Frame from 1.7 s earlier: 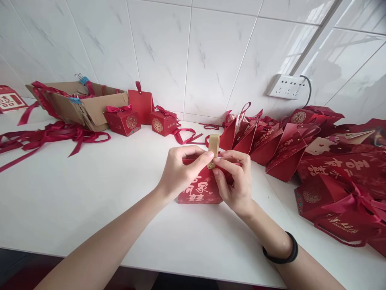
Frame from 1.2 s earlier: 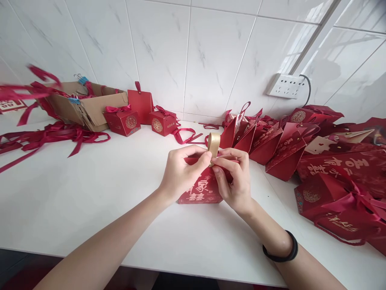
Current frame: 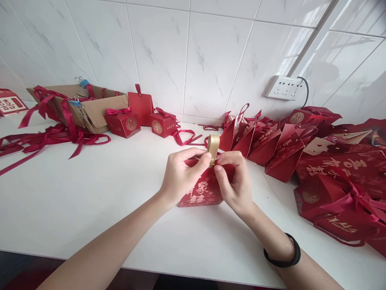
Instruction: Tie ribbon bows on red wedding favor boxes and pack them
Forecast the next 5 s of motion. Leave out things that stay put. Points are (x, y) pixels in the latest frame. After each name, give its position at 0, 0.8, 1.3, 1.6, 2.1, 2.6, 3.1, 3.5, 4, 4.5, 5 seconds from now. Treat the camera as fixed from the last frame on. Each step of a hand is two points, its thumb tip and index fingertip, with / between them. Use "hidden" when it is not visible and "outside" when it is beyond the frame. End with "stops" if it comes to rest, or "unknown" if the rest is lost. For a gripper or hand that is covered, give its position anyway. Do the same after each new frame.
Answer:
left hand: (209, 155)/(211, 164) (210, 156)/(214, 164) (213, 159)/(210, 162) (204, 167)/(208, 159) (205, 165)/(208, 164) (206, 161)/(207, 162) (208, 163)/(206, 152) (207, 164)/(205, 159) (206, 164)/(203, 160) (210, 165)/(209, 155) (210, 165)/(211, 161)
right hand: (218, 165)/(219, 165) (215, 162)/(218, 161) (217, 164)/(218, 156) (217, 164)/(223, 153) (217, 163)/(227, 159) (218, 163)/(233, 163) (218, 163)/(233, 163) (218, 163)/(235, 165) (219, 165)/(231, 162) (218, 164)/(228, 161) (218, 165)/(227, 160)

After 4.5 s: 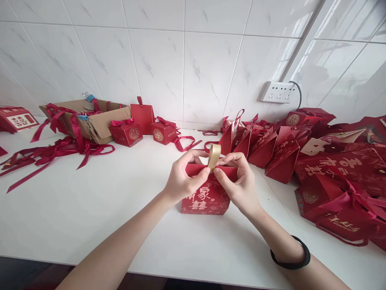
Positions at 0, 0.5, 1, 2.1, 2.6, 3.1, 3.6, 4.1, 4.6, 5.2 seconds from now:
red triangular favor box with gold loop handle: (206, 190) (206, 190) (206, 190) (206, 191) (206, 191) (206, 191) (206, 187) (237, 157) (226, 163) (210, 172)
left hand: (208, 169)/(207, 160) (208, 169)/(209, 166) (206, 170)/(206, 158) (207, 170)/(205, 159) (207, 170)/(204, 160) (206, 169)/(204, 159) (201, 166)/(201, 159) (200, 156)/(204, 161) (207, 158)/(219, 171) (200, 159)/(212, 167)
right hand: (216, 168)/(224, 165) (215, 169)/(223, 165) (216, 168)/(223, 167) (216, 170)/(220, 167) (215, 169)/(219, 171) (213, 170)/(220, 166) (212, 174)/(215, 155) (240, 151)/(237, 163) unknown

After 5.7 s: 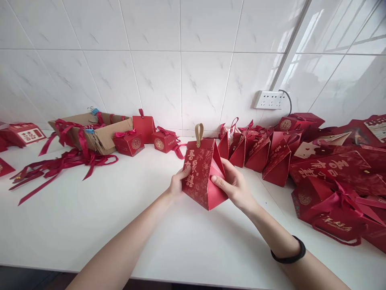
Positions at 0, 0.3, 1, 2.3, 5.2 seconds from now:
red triangular favor box with gold loop handle: (204, 173) (199, 164) (202, 164) (217, 168) (201, 174)
left hand: (194, 165)/(199, 167) (190, 161)/(190, 161) (198, 166)/(197, 158) (210, 191)/(207, 186) unknown
right hand: (212, 177)/(208, 160) (216, 167)/(218, 162) (214, 170)/(212, 175) (227, 168)/(218, 168) (212, 171)/(204, 173)

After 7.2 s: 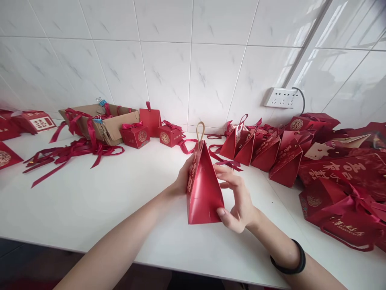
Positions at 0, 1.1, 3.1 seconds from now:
red triangular favor box with gold loop handle: (204, 187) (205, 165) (211, 162)
right hand: (215, 206)/(215, 178) (218, 167)/(212, 160) (225, 168)/(219, 162)

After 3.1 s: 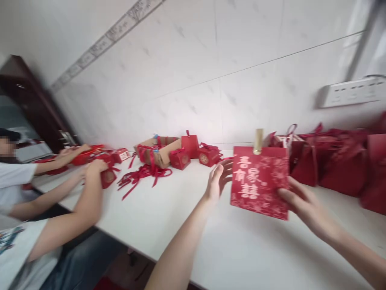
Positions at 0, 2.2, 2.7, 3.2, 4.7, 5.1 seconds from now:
red triangular favor box with gold loop handle: (260, 181) hidden (244, 254) hidden hidden hidden
left hand: (223, 163)/(234, 163) (216, 183)/(228, 185) outside/(180, 227) unknown

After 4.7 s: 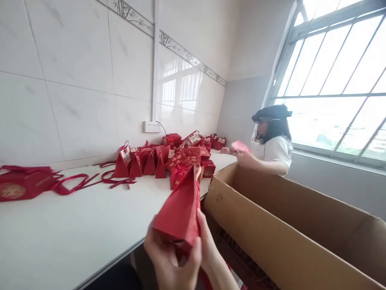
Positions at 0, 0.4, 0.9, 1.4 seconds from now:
red triangular favor box with gold loop handle: (181, 209) (187, 212) (199, 217) (231, 202)
left hand: (190, 234)/(158, 218) (174, 216)/(189, 214) (193, 212)/(207, 216) (217, 204)/(228, 205)

